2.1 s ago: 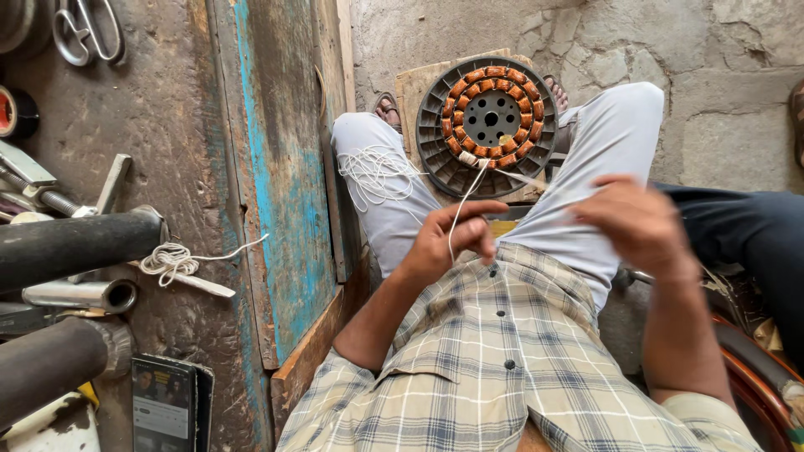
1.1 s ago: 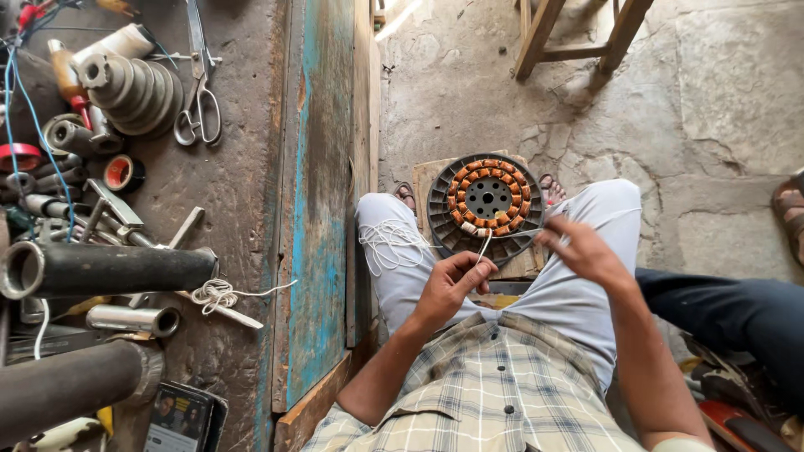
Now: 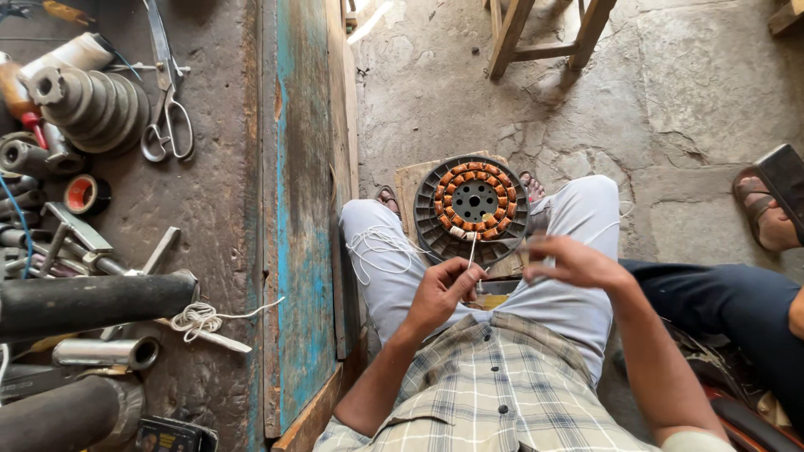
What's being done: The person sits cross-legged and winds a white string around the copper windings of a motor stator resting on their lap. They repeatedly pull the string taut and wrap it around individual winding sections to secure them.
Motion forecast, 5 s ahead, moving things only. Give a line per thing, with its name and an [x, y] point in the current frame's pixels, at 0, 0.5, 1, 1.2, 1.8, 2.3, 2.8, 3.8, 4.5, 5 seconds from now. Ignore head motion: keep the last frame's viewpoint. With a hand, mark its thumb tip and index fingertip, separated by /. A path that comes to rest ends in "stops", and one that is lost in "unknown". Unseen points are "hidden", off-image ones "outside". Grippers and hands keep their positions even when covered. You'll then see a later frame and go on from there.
long white string: [472, 254] [471, 238] [473, 242] [481, 247] [475, 247] [475, 245] [483, 247] [507, 221] [520, 221] [542, 213]
left hand: [476, 274]/[484, 279] [473, 259]/[481, 264] [470, 271]/[478, 271] [475, 276]/[484, 277] [477, 273]/[484, 272] [476, 268]/[483, 268] [471, 268]/[480, 268] [465, 266]/[472, 264] [471, 261]/[479, 261] [473, 265]/[481, 264]
right hand: [529, 274]/[520, 250] [520, 225]/[517, 195] [622, 156]/[653, 129] [519, 267]/[525, 254] [539, 255]/[536, 251] [534, 257]/[530, 250] [562, 275]/[546, 208] [623, 169]/[607, 191] [607, 175]/[634, 145] [674, 137]/[687, 130]

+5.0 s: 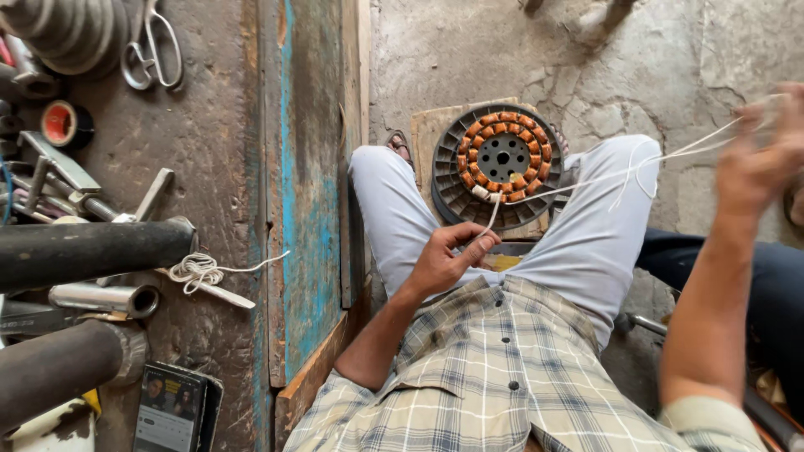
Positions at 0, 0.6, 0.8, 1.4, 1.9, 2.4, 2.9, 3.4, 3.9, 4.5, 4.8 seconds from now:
long white string: [572, 187] [562, 189] [541, 198] [495, 232] [509, 209] [544, 210] [528, 188] [515, 168] [517, 164] [539, 211] [606, 196]
left hand: [488, 241]/[496, 239] [491, 243]/[501, 241] [497, 253]/[505, 251] [495, 277]/[503, 267] [469, 228]/[492, 234] [453, 159]/[446, 137] [486, 213]/[490, 186] [498, 209]/[494, 186] [497, 213]/[499, 197] [504, 212]/[497, 200] [504, 211]/[497, 199]
right hand: [745, 106]/[762, 97] [635, 153]/[673, 112] [565, 225]/[565, 218] [542, 226]/[552, 204] [532, 227]/[537, 208] [493, 227]/[498, 222] [495, 226]/[505, 224] [501, 192]/[512, 188] [504, 184]/[514, 181] [537, 223]/[561, 163] [777, 184]/[759, 182]

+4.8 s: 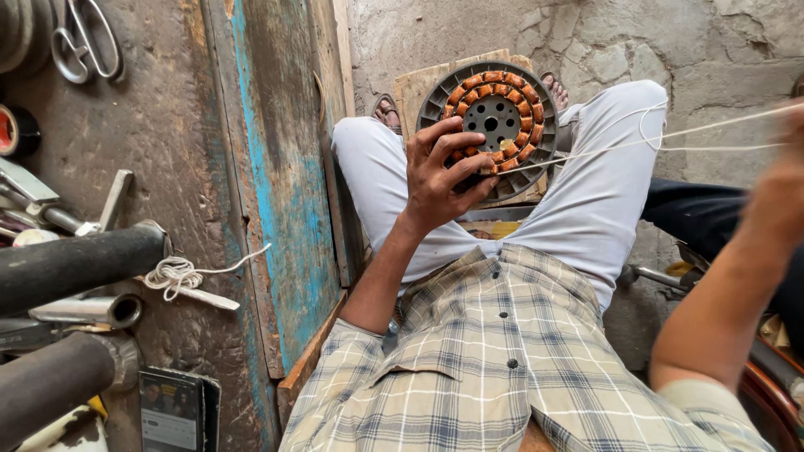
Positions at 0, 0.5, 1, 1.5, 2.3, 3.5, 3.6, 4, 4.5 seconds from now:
long white string: [603, 151] [523, 197] [543, 193] [552, 179] [549, 173] [562, 204] [487, 199] [543, 197] [460, 190]
left hand: [495, 177]/[487, 165] [494, 179]/[487, 166] [493, 180]/[490, 164] [482, 177]/[487, 165] [486, 170]/[484, 160] [512, 279]/[531, 232] [522, 294]/[540, 245] [483, 230]/[479, 214] [385, 170]/[402, 185]
right hand: [788, 122]/[768, 122] [520, 225]/[512, 213] [508, 216]/[491, 236] [527, 212]/[512, 236] [497, 216]/[495, 233] [496, 266]/[492, 258] [503, 263]/[500, 256] [633, 176]/[635, 162] [526, 192]/[529, 181]

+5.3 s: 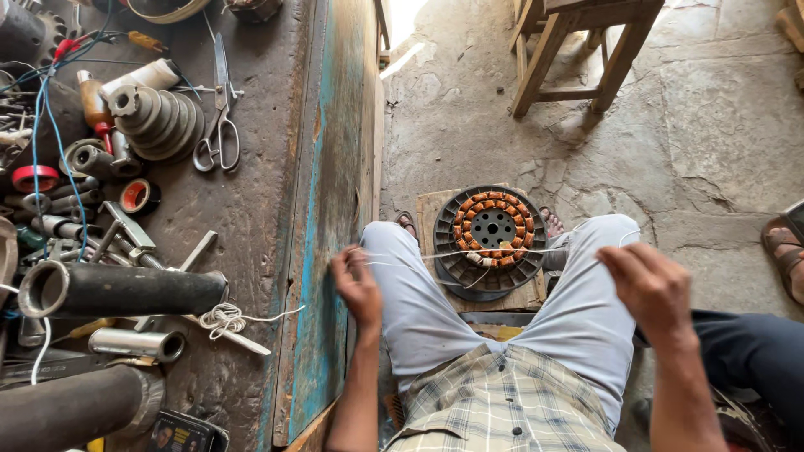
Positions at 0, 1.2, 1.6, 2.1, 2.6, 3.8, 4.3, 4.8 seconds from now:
long white string: [459, 254] [438, 259] [423, 268] [401, 266] [441, 253] [396, 264] [420, 263] [409, 263]
left hand: [358, 249]/[357, 244] [352, 243]/[358, 243] [475, 297]/[479, 306] [495, 334]/[497, 291] [449, 276]/[415, 233] [478, 310]/[468, 257] [418, 255]/[379, 225] [371, 244]/[368, 238]
right hand: [593, 257]/[603, 252] [563, 290]/[563, 280] [504, 306]/[506, 295] [495, 313]/[498, 301] [516, 288]/[520, 281] [506, 304]/[508, 294] [547, 280]/[548, 271] [547, 268]/[549, 259]

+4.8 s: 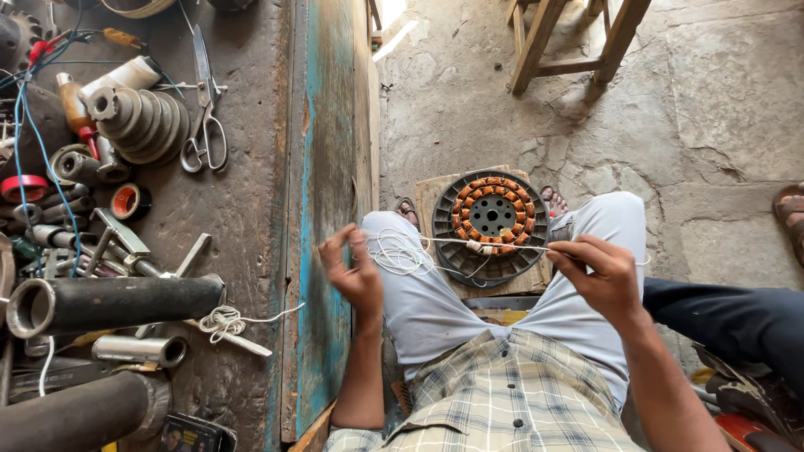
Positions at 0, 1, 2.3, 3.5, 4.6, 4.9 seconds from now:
left hand: [369, 235]/[365, 228] [376, 247]/[390, 253] [385, 266]/[399, 268] [494, 289]/[494, 277] [490, 285]/[484, 279] [493, 281]/[486, 277]
right hand: [549, 251]/[551, 241] [535, 267]/[536, 257] [551, 276]/[551, 266] [513, 286]/[511, 274] [527, 280]/[531, 273] [527, 262]/[537, 258]

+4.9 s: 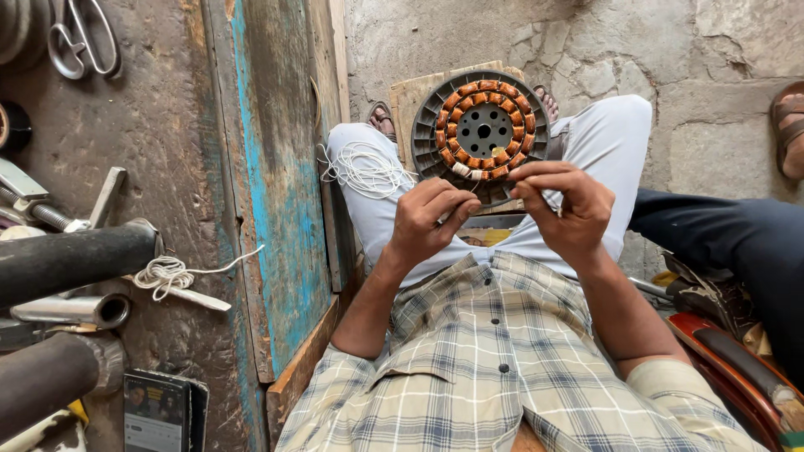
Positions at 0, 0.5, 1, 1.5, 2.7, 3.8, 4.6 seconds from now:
left hand: [477, 203]/[470, 198] [478, 200]/[470, 197] [477, 199]/[472, 190] [479, 200]/[472, 168] [482, 191]/[475, 170] [472, 189]/[465, 177] [479, 204]/[480, 198]
right hand: [517, 182]/[529, 177] [523, 169]/[537, 170] [533, 150]/[542, 147] [541, 148]/[551, 148] [524, 161]/[539, 157] [521, 147]/[531, 141] [522, 165]/[534, 164]

